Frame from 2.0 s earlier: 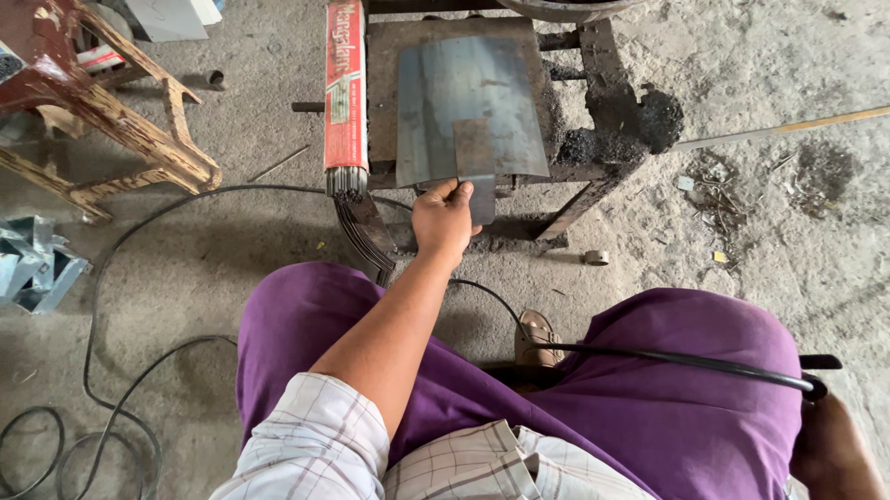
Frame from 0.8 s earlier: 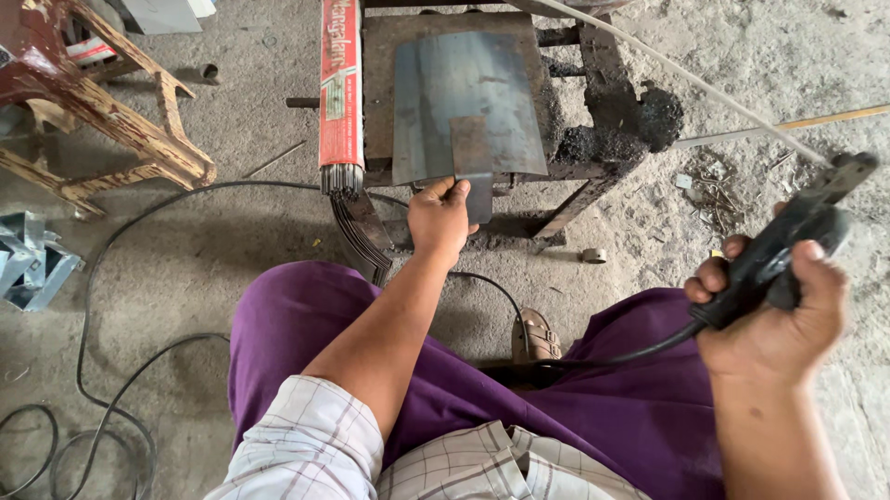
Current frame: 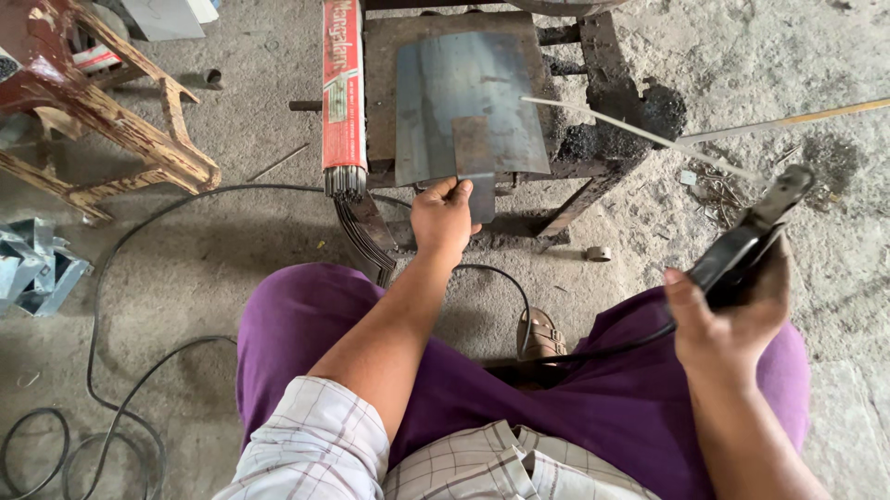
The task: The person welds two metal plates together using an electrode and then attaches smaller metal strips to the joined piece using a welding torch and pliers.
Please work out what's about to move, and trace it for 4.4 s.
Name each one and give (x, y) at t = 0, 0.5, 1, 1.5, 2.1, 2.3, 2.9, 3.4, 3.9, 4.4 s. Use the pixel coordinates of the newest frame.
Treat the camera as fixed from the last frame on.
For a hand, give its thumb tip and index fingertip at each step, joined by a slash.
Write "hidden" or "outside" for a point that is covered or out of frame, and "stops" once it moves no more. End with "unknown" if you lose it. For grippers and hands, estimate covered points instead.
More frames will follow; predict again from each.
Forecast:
black electrode holder with welding rod: (740, 243) (676, 267) (688, 261) (688, 260) (689, 258) (689, 257) (688, 257) (689, 256) (696, 256) (706, 253)
right hand: (678, 269)/(731, 239) (615, 292)/(703, 229) (624, 288)/(704, 228) (622, 288)/(704, 226) (622, 286)/(703, 229) (622, 286)/(700, 228) (622, 286)/(698, 231) (623, 287)/(705, 227) (628, 287)/(706, 232) (630, 283)/(721, 233)

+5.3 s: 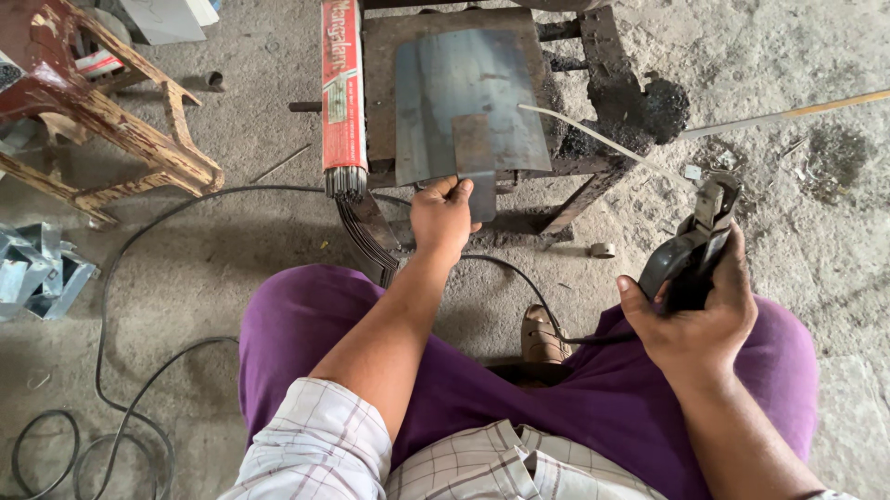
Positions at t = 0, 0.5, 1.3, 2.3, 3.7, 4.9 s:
black electrode holder with welding rod: (697, 244) (681, 251) (675, 252) (679, 253) (687, 250) (692, 246)

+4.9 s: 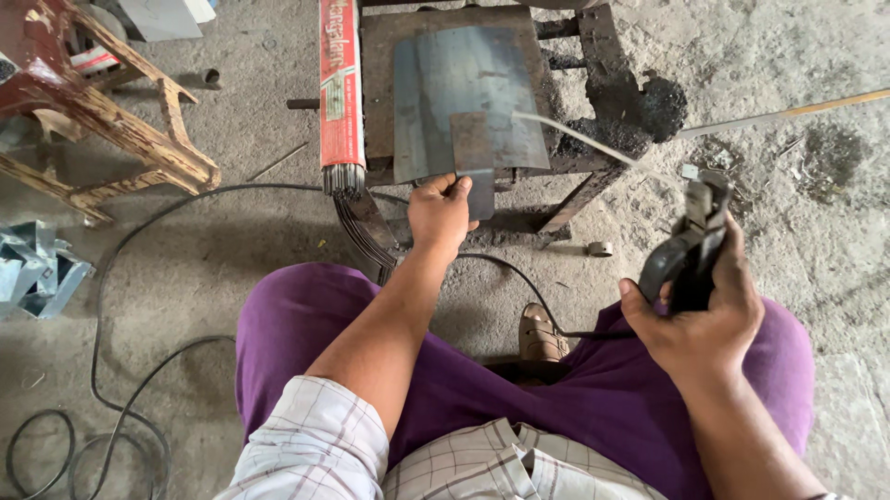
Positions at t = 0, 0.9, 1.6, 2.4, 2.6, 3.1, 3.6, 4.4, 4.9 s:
black electrode holder with welding rod: (693, 243) (719, 244) (696, 239) (732, 239) (724, 236) (673, 248) (645, 264) (684, 237) (678, 236)
right hand: (626, 278)/(710, 212) (645, 275)/(717, 230) (627, 271)/(712, 214) (657, 268)/(716, 234) (651, 266)/(708, 241) (615, 277)/(702, 216) (598, 289)/(677, 227) (620, 274)/(676, 230) (617, 272)/(683, 217)

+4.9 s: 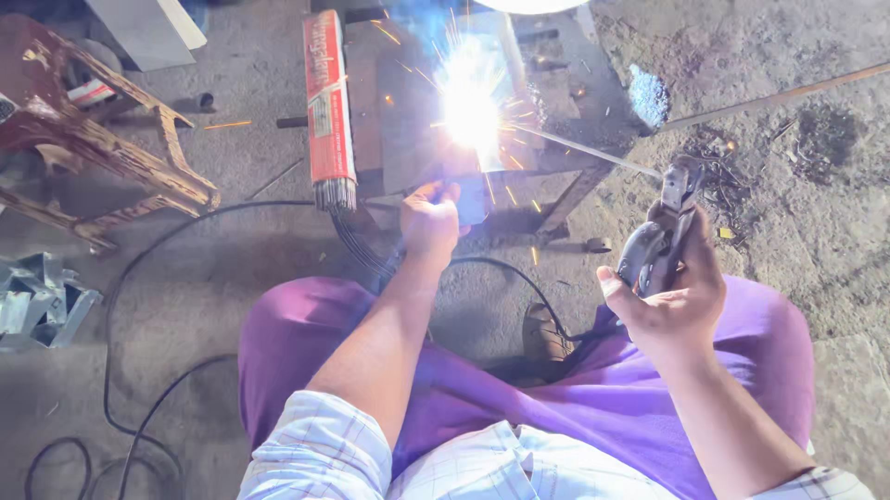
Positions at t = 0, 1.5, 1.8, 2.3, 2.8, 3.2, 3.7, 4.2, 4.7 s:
black electrode holder with welding rod: (663, 231) (666, 227) (665, 227) (662, 229) (720, 226) (711, 247) (709, 237) (708, 239) (708, 246)
left hand: (456, 186)/(448, 183) (456, 187)/(448, 184) (456, 186)/(447, 184) (457, 183)/(456, 183) (457, 183)/(458, 184) (461, 185)/(462, 186) (479, 196)/(469, 196) (481, 195)/(462, 192) (484, 194)/(461, 184)
right hand: (606, 270)/(667, 212) (611, 269)/(657, 223) (610, 271)/(660, 218) (608, 271)/(654, 222) (679, 240)/(714, 213) (740, 231)/(707, 239) (726, 222)/(709, 229) (737, 226)/(707, 226) (758, 231)/(711, 230)

